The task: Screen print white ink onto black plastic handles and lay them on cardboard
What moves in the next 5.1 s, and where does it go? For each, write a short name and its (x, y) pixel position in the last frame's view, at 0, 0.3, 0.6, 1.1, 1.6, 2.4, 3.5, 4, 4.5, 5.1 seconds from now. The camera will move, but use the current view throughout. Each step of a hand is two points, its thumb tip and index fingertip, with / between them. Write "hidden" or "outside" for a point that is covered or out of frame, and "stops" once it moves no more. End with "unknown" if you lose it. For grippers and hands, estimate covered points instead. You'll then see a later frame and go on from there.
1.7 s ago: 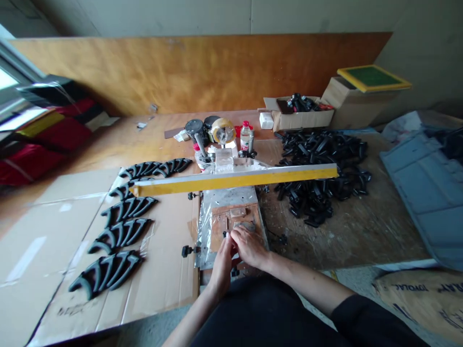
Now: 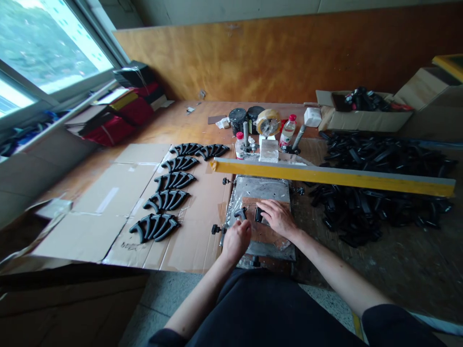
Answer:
aluminium screen printing frame: (304, 173) (304, 173) (304, 173) (280, 219) (273, 217) (280, 214) (298, 174) (298, 174) (277, 217) (273, 216)
ink-covered block squeegee: (268, 150) (268, 150) (268, 150) (268, 150) (266, 223) (266, 152) (266, 152) (266, 152) (266, 152) (270, 227)
black plastic handle: (241, 215) (209, 198) (210, 201) (211, 205) stops
black plastic handle: (260, 214) (265, 214) (267, 215) hidden hidden hidden hidden hidden (203, 207) (203, 207)
black plastic handle: hidden hidden hidden hidden hidden hidden (333, 199) (269, 214) hidden hidden
left hand: (248, 227)/(248, 229) (210, 209)/(213, 209) (219, 197)/(220, 194) (239, 214)/(239, 209) (241, 222)/(239, 213) (231, 206)/(238, 203) unknown
right hand: (262, 216)/(256, 208) (262, 237)/(257, 235) (304, 196)/(300, 194) (300, 176)/(302, 167) (273, 218)/(269, 222) (291, 168)/(289, 160) (341, 205)/(331, 200) (278, 215)/(265, 209) unknown

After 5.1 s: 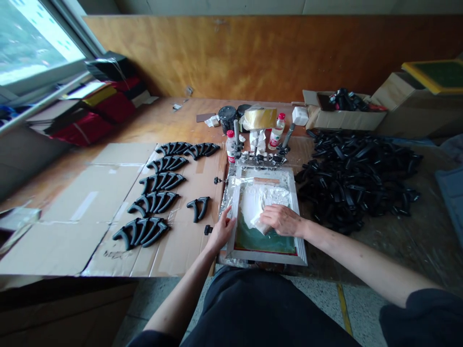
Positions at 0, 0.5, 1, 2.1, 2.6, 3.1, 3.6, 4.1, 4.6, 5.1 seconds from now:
aluminium screen printing frame: (266, 213) (267, 214) (291, 177) (289, 170) stops
ink-covered block squeegee: (263, 224) (260, 205) (260, 151) stops
black plastic handle: hidden hidden (260, 212) (237, 219) (238, 223) (239, 228) (240, 233) (237, 242) (237, 241) (238, 232)
white tissue: hidden hidden hidden hidden (284, 157) (294, 157) (267, 200) (239, 226) (242, 228) (282, 203)
left hand: (234, 218)/(231, 207) (234, 217)/(231, 207) (216, 168)/(231, 167) (241, 235)/(242, 234) unknown
right hand: (268, 219)/(265, 223) (258, 209)/(255, 205) (292, 184)/(293, 186) (305, 214)/(302, 215) (291, 161)/(291, 162) (299, 159)/(297, 158) (272, 204)/(266, 198) (248, 236)/(235, 229) (250, 235)/(238, 231) (283, 200)/(280, 195)

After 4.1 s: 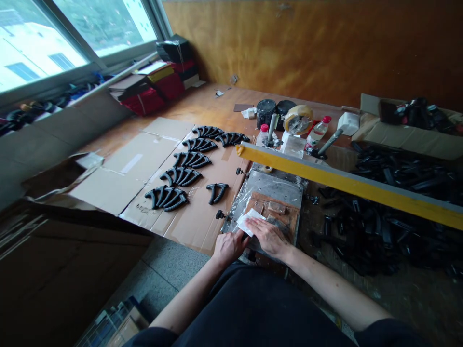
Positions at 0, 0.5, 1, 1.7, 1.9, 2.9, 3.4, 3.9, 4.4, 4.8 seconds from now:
black plastic handle: (244, 236) (244, 235) (246, 228) (246, 229) (247, 230) (247, 228) (241, 234) (244, 226) (261, 227) (289, 219)
white tissue: (250, 222) (252, 224) (301, 214) (236, 205) (242, 210) hidden hidden hidden hidden hidden
left hand: (248, 237)/(242, 236) (247, 237)/(242, 237) (248, 237)/(240, 239) (248, 237)/(240, 239) (247, 238)/(240, 239) (248, 237)/(241, 240) (244, 236)/(239, 240) (247, 237)/(240, 239) (265, 241)/(255, 244) (322, 241)/(319, 226)
right hand: (257, 234)/(245, 224) (259, 234)/(247, 226) (303, 211)/(301, 205) (240, 208)/(241, 205) (243, 214)/(244, 208) unknown

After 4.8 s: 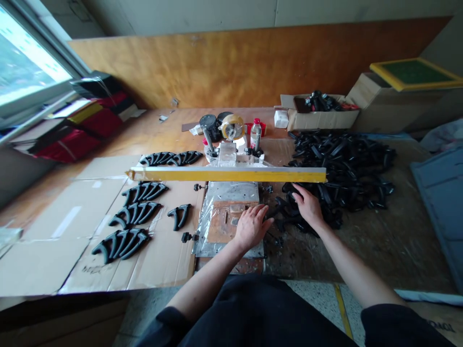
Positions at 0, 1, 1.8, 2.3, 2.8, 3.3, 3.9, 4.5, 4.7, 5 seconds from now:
aluminium screen printing frame: (229, 172) (209, 216) (226, 216) (224, 218) (224, 199) (223, 173) (223, 173) (232, 189) (232, 216) (240, 216)
ink-covered block squeegee: (227, 154) (227, 154) (224, 228) (222, 219) (215, 160) (215, 160) (215, 160) (215, 160) (215, 160) (218, 189)
black plastic handle: (250, 214) hidden hidden hidden (241, 216) (218, 230) (193, 227) (152, 220) stops
left hand: (270, 222)/(268, 210) (184, 207)/(198, 206) (208, 224)/(208, 213) (207, 224)/(206, 214) unknown

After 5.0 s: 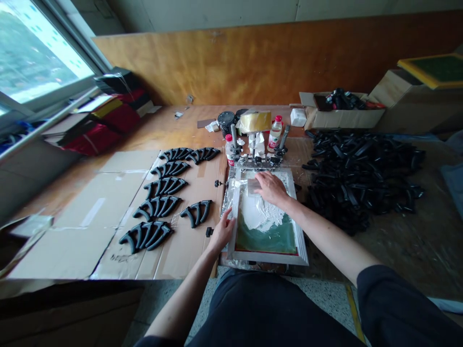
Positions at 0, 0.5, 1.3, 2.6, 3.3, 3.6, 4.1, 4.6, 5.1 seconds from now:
aluminium screen printing frame: (266, 213) (266, 214) (290, 164) (296, 172) (273, 210) (267, 216) (267, 214) (267, 215) (295, 164)
ink-covered block squeegee: (255, 185) (255, 211) (254, 150) (254, 150) (254, 150) (254, 150) (260, 223) (253, 200) (254, 150)
black plastic handle: hidden hidden (260, 213) (184, 216) stops
black plastic handle: hidden hidden hidden (272, 204) hidden hidden hidden hidden (255, 211)
left hand: (235, 218)/(232, 209) (234, 218)/(232, 211) (213, 164)/(228, 163) (189, 217)/(187, 221) (223, 198)/(232, 199) (235, 219)/(231, 208) (235, 219)/(233, 212) (234, 218)/(232, 210) (213, 165)/(226, 164)
right hand: (255, 192)/(254, 183) (262, 216)/(260, 219) (284, 187)/(286, 190) (281, 209)/(275, 202) (304, 186)/(297, 188) (268, 185)/(268, 169) (264, 223)/(263, 227) (254, 206)/(248, 200) unknown

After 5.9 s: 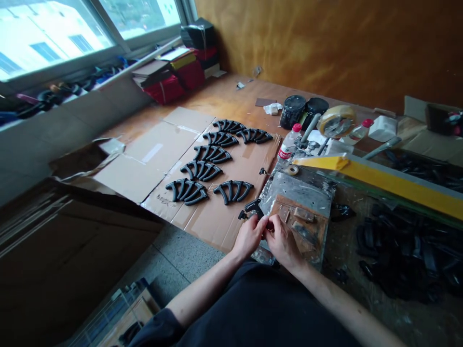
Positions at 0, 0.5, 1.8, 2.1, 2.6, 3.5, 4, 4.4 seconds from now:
black plastic handle: (247, 190) (247, 190) (253, 183) (253, 183) (253, 185) (263, 156) (260, 153) (260, 153)
black plastic handle: (239, 190) (239, 190) (239, 190) (239, 190) (246, 183) (256, 152) stops
black plastic handle: (230, 190) (230, 190) (230, 190) (230, 190) (237, 180) (250, 149) stops
black plastic handle: (221, 193) (221, 193) (221, 193) (221, 193) (229, 182) (243, 147) stops
black plastic handle: (255, 209) (241, 201) (219, 183) (217, 180) (218, 183) (235, 147) (239, 146) (239, 146)
left hand: (266, 216)/(263, 228) (249, 206)/(251, 215) (227, 185)/(223, 194) (235, 190)/(231, 189) (246, 195)/(241, 184) (256, 160)/(254, 155) unknown
right hand: (266, 225)/(267, 228) (251, 218)/(252, 217) (242, 191)/(248, 185) (243, 191)/(248, 185) (245, 190)/(249, 186) (274, 202)/(272, 199) (439, 291)/(429, 289) (423, 271)/(422, 275)

